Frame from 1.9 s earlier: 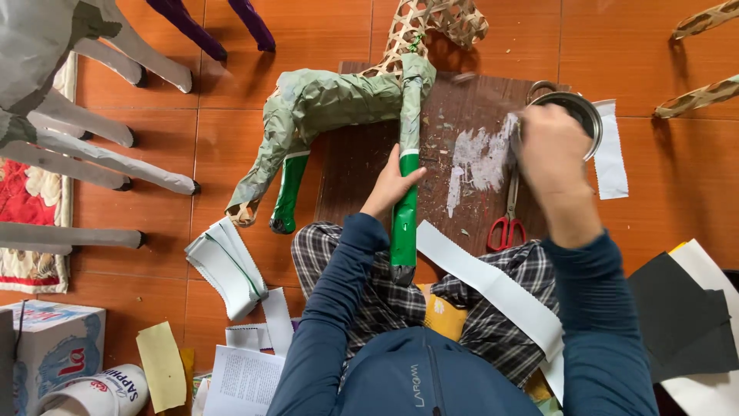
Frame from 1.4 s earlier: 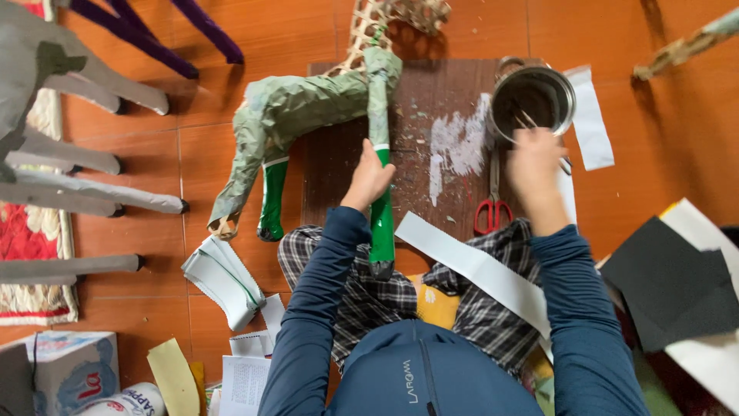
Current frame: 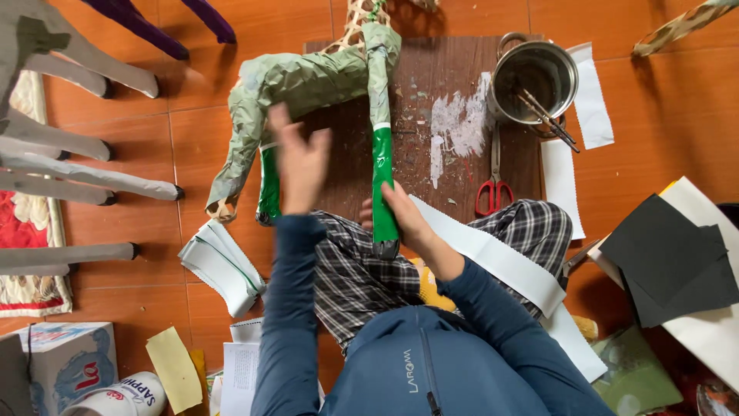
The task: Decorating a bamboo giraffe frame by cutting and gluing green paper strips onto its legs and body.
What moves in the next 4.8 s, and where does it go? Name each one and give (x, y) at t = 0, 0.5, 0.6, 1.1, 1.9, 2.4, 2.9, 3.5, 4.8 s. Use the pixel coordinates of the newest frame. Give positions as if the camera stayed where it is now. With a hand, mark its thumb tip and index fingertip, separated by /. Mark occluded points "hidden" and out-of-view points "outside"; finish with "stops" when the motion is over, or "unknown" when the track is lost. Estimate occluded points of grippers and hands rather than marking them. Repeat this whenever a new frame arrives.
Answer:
paper-covered bamboo giraffe frame: (318, 77) (316, 97) (326, 88) (404, 45) (374, 91) stops
black paper sheet: hidden hidden hidden (657, 241) (540, 212) (439, 248) (434, 246) (447, 223) (458, 214)
left hand: (326, 132)/(279, 103) (190, 204)/(209, 193) (199, 187)/(210, 183) (299, 180)/(302, 165) (389, 223)/(395, 209) (412, 247)/(410, 231) (406, 256)/(412, 240) (410, 238)/(410, 214) (406, 230)/(412, 229)
right hand: (385, 182)/(383, 174) (394, 214)/(377, 220) (396, 227)/(390, 212) (559, 205)/(574, 195) (495, 231)/(496, 240) (473, 217)/(472, 204) outside (483, 234)/(483, 231) (582, 255)/(586, 247)

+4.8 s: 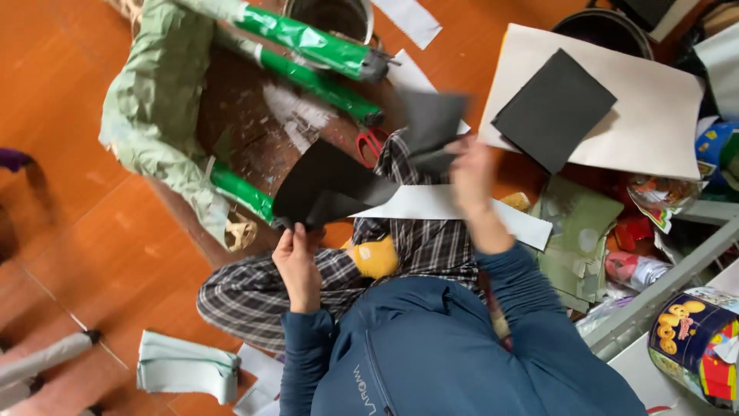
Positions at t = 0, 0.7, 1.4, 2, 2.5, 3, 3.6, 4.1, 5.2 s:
paper-covered bamboo giraffe frame: (162, 75) (162, 75) (162, 75) (162, 75) (162, 75) (162, 75) (146, 115) (155, 116) (145, 121)
black paper sheet: (326, 187) (331, 199) (307, 196) (293, 233) (285, 223) (237, 225) (259, 215) (274, 219) (276, 214)
black paper sheet: (434, 129) (613, 76) (544, 110) stops
left hand: (297, 227)/(304, 221) (312, 230)/(312, 229) (307, 224)/(309, 220) (272, 243)/(286, 227) (273, 229)/(269, 219) (237, 245)/(269, 212) (257, 206)/(255, 200) (261, 197)/(251, 189) (272, 195)/(260, 189)
right hand: (457, 152)/(455, 144) (593, 108)/(589, 92) (333, 219)/(300, 206) (311, 201)/(306, 205) (312, 198)/(295, 164) (257, 209)/(257, 203) (257, 207)/(260, 200) (264, 205)/(265, 199) (272, 203)/(281, 168)

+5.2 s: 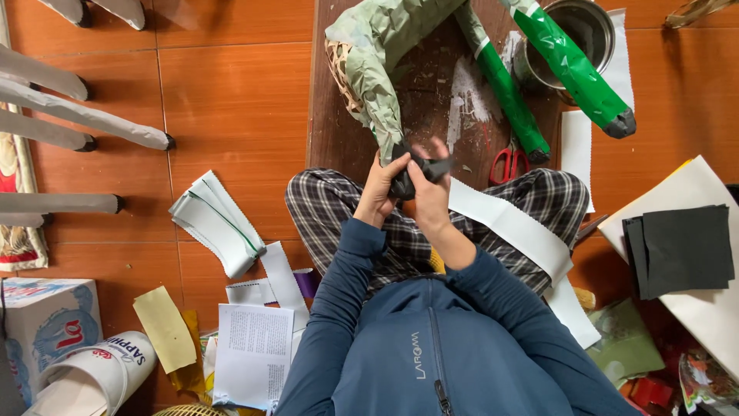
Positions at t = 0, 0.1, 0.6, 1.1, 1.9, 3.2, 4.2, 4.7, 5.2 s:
paper-covered bamboo giraffe frame: (390, 25) (390, 25) (391, 23) (389, 22) (410, 17) (418, 15) outside (432, 2) (425, 5)
green paper strip with white back: (514, 226) (514, 226) (514, 226) (514, 226) (523, 228) (515, 223) (514, 140) (631, 166) (593, 164)
left hand: (409, 155)/(395, 141) (403, 149)/(395, 140) (392, 152)/(388, 138) (406, 162)/(396, 140) (407, 159)/(392, 146) (405, 164)/(392, 144) (401, 154)/(391, 139) (392, 167)/(390, 150) (394, 155)/(385, 138)
right hand: (411, 162)/(438, 139) (408, 155)/(440, 125) (370, 142)/(395, 88) (402, 112)/(410, 75) (457, 172)/(459, 176) (395, 147)/(386, 131) (506, 111)/(507, 110) (570, 50)/(569, 65) (508, 103)/(497, 85)

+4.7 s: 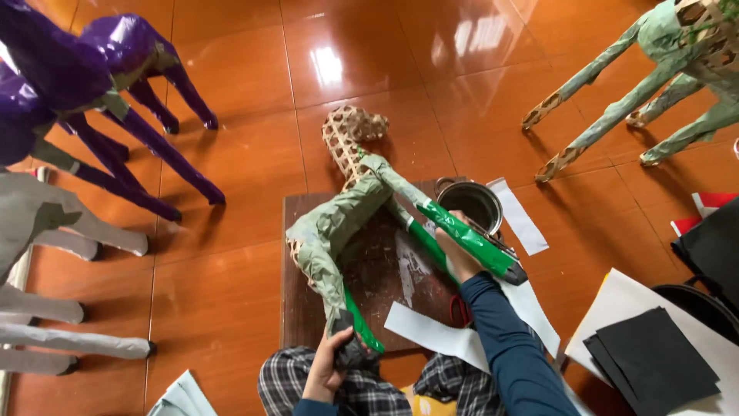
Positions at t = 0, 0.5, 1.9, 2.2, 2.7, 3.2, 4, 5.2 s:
black paper sheet: (349, 344) (341, 341) (307, 355) stops
green paper strip with white back: (522, 300) (503, 302) (375, 320) (369, 309) (364, 307) (380, 312) (376, 302) (368, 301)
left hand: (349, 332)/(347, 316) (350, 321)/(342, 306) (329, 322)/(331, 326) (335, 322)/(338, 329) (334, 327)/(335, 308) (364, 313)/(351, 303) (343, 330)/(313, 315) (374, 319)/(353, 307)
right hand: (460, 221)/(465, 230) (436, 260)/(424, 249) (382, 314)/(379, 337) (383, 306)/(393, 316) (383, 305)/(384, 310) (381, 320)/(374, 326) (354, 308)/(357, 298) (412, 273)/(405, 291)

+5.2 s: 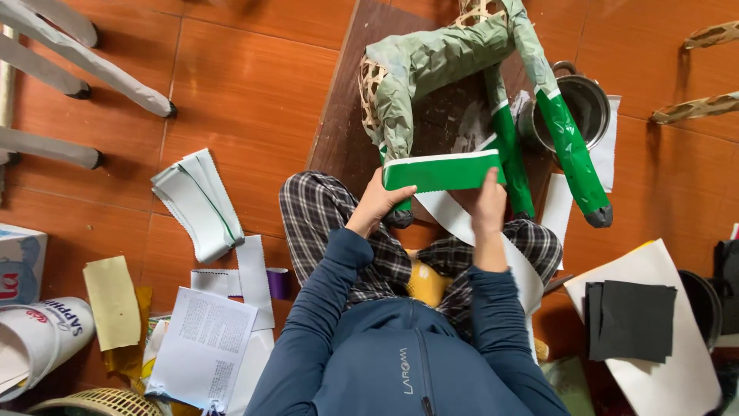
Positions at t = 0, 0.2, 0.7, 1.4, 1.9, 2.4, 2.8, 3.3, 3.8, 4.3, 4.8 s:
green paper strip with white back: (441, 172) (438, 170) (434, 164) (439, 92) (418, 163) (435, 157) (399, 183) (400, 207) (421, 143) (411, 148) (398, 179)
left hand: (422, 190)/(399, 168) (424, 187)/(401, 170) (428, 193)/(392, 151) (473, 134)/(482, 108) (418, 176)/(399, 156) (416, 176)/(388, 141) (414, 163)/(376, 138) (431, 117)/(424, 78) (415, 153)/(405, 140) (422, 157)/(394, 133) (409, 154)/(372, 127)
right hand: (488, 162)/(463, 176) (447, 185)/(442, 177) (399, 150)/(394, 162) (390, 174)/(405, 155) (433, 156)/(425, 163) (414, 162)/(413, 145) (397, 120)/(389, 140) (389, 156)/(411, 136) (442, 133)/(446, 130) (459, 139)/(463, 128) (402, 106)/(416, 103)

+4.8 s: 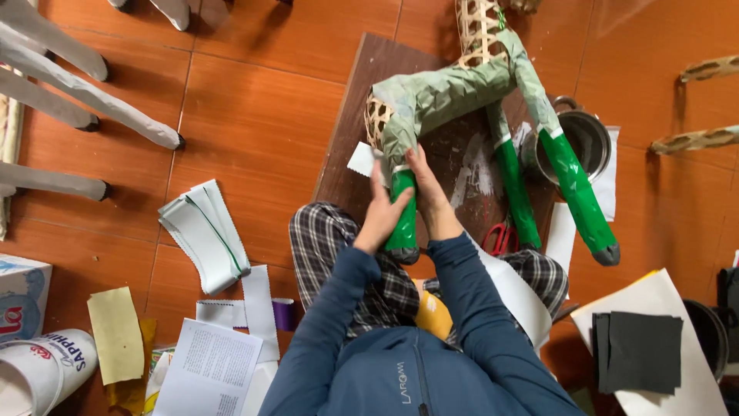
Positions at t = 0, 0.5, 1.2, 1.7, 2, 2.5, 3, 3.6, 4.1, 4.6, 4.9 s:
paper-covered bamboo giraffe frame: (456, 92) (449, 95) (457, 95) (459, 98) (463, 93) (450, 94) (441, 95) (447, 92) (453, 98) (455, 86) (455, 86)
thin glue brush: hidden hidden hidden (584, 188) (527, 185) (451, 198) (403, 180) (546, 186) hidden hidden hidden
green paper strip with white back: (403, 210) (401, 215) (404, 204) (403, 203) (406, 199) (402, 201) (404, 196) (399, 200) (398, 196) (401, 185) (407, 207)
left hand: (415, 188)/(378, 160) (388, 151)/(382, 148) (386, 151)/(374, 142) (379, 149)/(376, 132) (381, 145)/(377, 126) (367, 151)/(369, 133) (337, 151)/(369, 135) (368, 147)/(370, 129) (384, 145)/(371, 130) (383, 136)/(377, 125) (414, 142)/(386, 120)
right hand: (408, 142)/(419, 137) (398, 159)/(416, 151) (555, 183)/(555, 185) (571, 216)/(567, 215) (526, 201)/(522, 193) (451, 209)/(445, 187) (422, 207)/(413, 184) (540, 222)/(543, 212) (402, 215)/(411, 194) (394, 207)/(410, 185) (387, 209)/(402, 183)

